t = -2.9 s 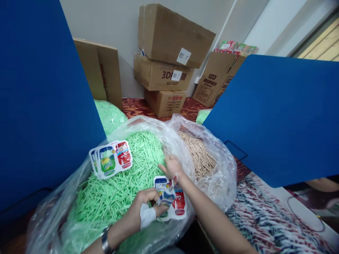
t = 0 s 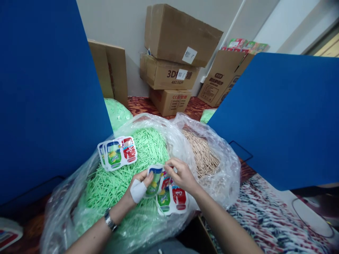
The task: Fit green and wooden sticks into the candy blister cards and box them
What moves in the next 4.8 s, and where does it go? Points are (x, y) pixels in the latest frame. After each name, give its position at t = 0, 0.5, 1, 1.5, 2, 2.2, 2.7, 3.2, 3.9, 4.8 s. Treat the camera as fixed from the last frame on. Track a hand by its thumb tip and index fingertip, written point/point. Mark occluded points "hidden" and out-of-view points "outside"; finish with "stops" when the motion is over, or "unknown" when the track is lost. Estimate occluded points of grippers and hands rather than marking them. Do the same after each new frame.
green and red candy pouch: (161, 180) (156, 178) (124, 153) stops
green and red candy pouch: (172, 197) (172, 197) (172, 197) (171, 179) (180, 190) (177, 167) (171, 182) (177, 179) (172, 179) (170, 179)
left hand: (156, 175)/(159, 176) (157, 181)/(157, 176) (124, 154)/(119, 150) (146, 174)/(148, 162) (173, 190)/(166, 166) (164, 181)/(150, 155) (170, 194)/(167, 191) (178, 193)/(174, 195) (176, 191)/(173, 192) (175, 189)/(171, 192)
right hand: (166, 166)/(164, 168) (162, 168)/(160, 170) (176, 180)/(175, 169) (178, 166)/(180, 171) (180, 170)/(176, 176) (183, 166)/(182, 171) (175, 171)/(175, 176) (175, 177)/(173, 181) (198, 160)/(200, 159) (210, 151)/(208, 154)

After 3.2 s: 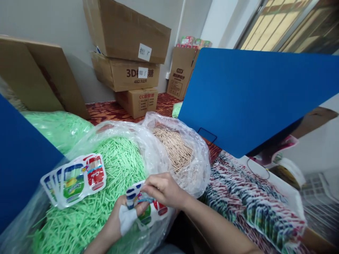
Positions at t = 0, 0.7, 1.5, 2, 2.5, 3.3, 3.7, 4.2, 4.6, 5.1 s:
green and red candy pouch: (140, 195) (139, 193) (137, 195) (138, 192) (134, 194) (117, 215) (113, 213) (128, 209) (124, 208) (121, 207)
bunch of tan sticks: hidden hidden (180, 149) (172, 145) (156, 163) hidden hidden hidden hidden hidden
left hand: (150, 205)/(147, 208) (150, 202)/(149, 204) (148, 201)/(146, 205) (148, 195)/(146, 198) (142, 191)/(136, 204) (138, 204)/(135, 202) (133, 216)/(132, 221) (138, 217)/(127, 224) (138, 216)/(128, 223) (136, 214)/(127, 221)
right hand: (142, 191)/(143, 195) (173, 157)/(176, 154) (179, 146)/(179, 149) (169, 152)/(164, 151) (149, 170)/(142, 169) (124, 200)/(136, 195) (125, 209)/(139, 206) (132, 163)/(137, 163) (132, 165)/(136, 163) (134, 156)/(134, 157)

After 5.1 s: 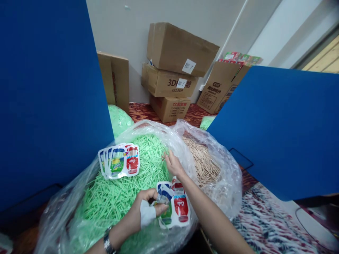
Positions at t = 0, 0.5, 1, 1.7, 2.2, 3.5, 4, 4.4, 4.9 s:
green and red candy pouch: (167, 191) (167, 193) (166, 191) (164, 190) (164, 193) (163, 194) (162, 196) (162, 199) (163, 194)
bunch of green sticks: (166, 155) (168, 155) (167, 151) (181, 156) (180, 161) (178, 171) (176, 173) (176, 176) (160, 194)
left hand: (167, 206)/(159, 208) (168, 204)/(158, 206) (167, 203)/(157, 205) (164, 198)/(159, 201) (164, 200)/(153, 207) (163, 203)/(162, 193) stops
right hand: (166, 155)/(164, 155) (167, 151)/(164, 151) (165, 152)/(164, 153) (178, 155)/(174, 153) (175, 163)/(170, 160) (174, 172)/(170, 170) (173, 174)/(168, 172) (170, 177)/(165, 175) (165, 187)/(163, 167)

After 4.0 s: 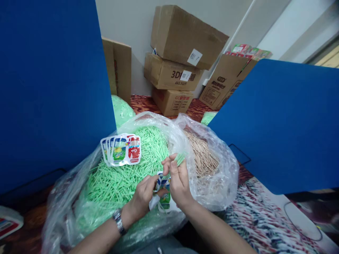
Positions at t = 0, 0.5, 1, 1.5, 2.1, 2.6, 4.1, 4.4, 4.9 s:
green and red candy pouch: (162, 183) (162, 185) (163, 181) (161, 176) (156, 186) (127, 152) (127, 149) stops
green and red candy pouch: (169, 198) (169, 198) (169, 198) (169, 198) (169, 198) (169, 198) (166, 177) stops
bunch of green sticks: (177, 162) (176, 165) (161, 181) (154, 175) (148, 185) hidden hidden hidden hidden
left hand: (163, 189)/(162, 179) (164, 189)/(164, 178) (163, 187)/(162, 178) (157, 179)/(155, 174) (155, 191)/(154, 179) (127, 153)/(122, 150) (179, 180)/(174, 180) stops
right hand: (174, 162)/(169, 160) (171, 165)/(166, 163) (166, 174)/(165, 156) (170, 168)/(167, 165) (168, 179)/(165, 176) (176, 180)/(175, 170) (203, 157)/(200, 155) (197, 158)/(199, 157) (203, 156)/(203, 159)

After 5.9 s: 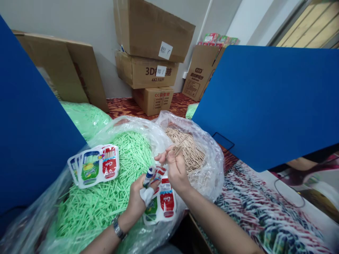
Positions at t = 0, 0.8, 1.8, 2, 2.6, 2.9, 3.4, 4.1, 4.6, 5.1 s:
green and red candy pouch: (155, 174) (156, 160) (142, 181) (142, 181) (146, 187) (146, 186) (142, 186) (137, 180) (135, 180) (137, 194)
bunch of tan sticks: (175, 153) (162, 156) (147, 175) (147, 173) (152, 183) (152, 183) (148, 181) (144, 173) (142, 175) hidden
single tan stick: hidden hidden hidden hidden (176, 167) (162, 170) (153, 175) (146, 163) (144, 164) hidden
left hand: (159, 181)/(156, 182) (161, 166)/(158, 164) (146, 182)/(144, 180) (144, 178)/(145, 175) (148, 187)/(148, 186) (149, 191)/(148, 185) (145, 189)/(145, 184) (140, 182)/(139, 176) (139, 181)/(138, 178) (141, 195)/(139, 189)
right hand: (172, 151)/(166, 153) (174, 151)/(168, 141) (167, 214)/(168, 213) (169, 212)/(171, 213) (178, 164)/(184, 147) (167, 167)/(173, 152) (172, 166)/(166, 158) (188, 155)/(192, 143) (182, 186)/(175, 178) (145, 183)/(138, 167)

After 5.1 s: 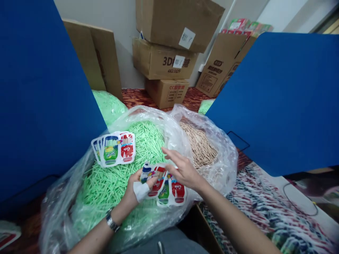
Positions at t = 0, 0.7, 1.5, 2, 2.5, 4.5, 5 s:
green and red candy pouch: (154, 178) (156, 176) (159, 177) (156, 172) (158, 172) hidden (152, 175)
bunch of green sticks: hidden hidden hidden (165, 136) (165, 134) hidden (149, 175)
left hand: (158, 179)/(155, 174) (154, 183)/(143, 188) (156, 184)/(145, 187) stops
right hand: (164, 168)/(158, 153) (157, 154)/(151, 153) (153, 149)/(156, 149) (163, 132)/(162, 135) (160, 132)/(159, 133) (162, 149)/(158, 135) (154, 162)/(149, 158)

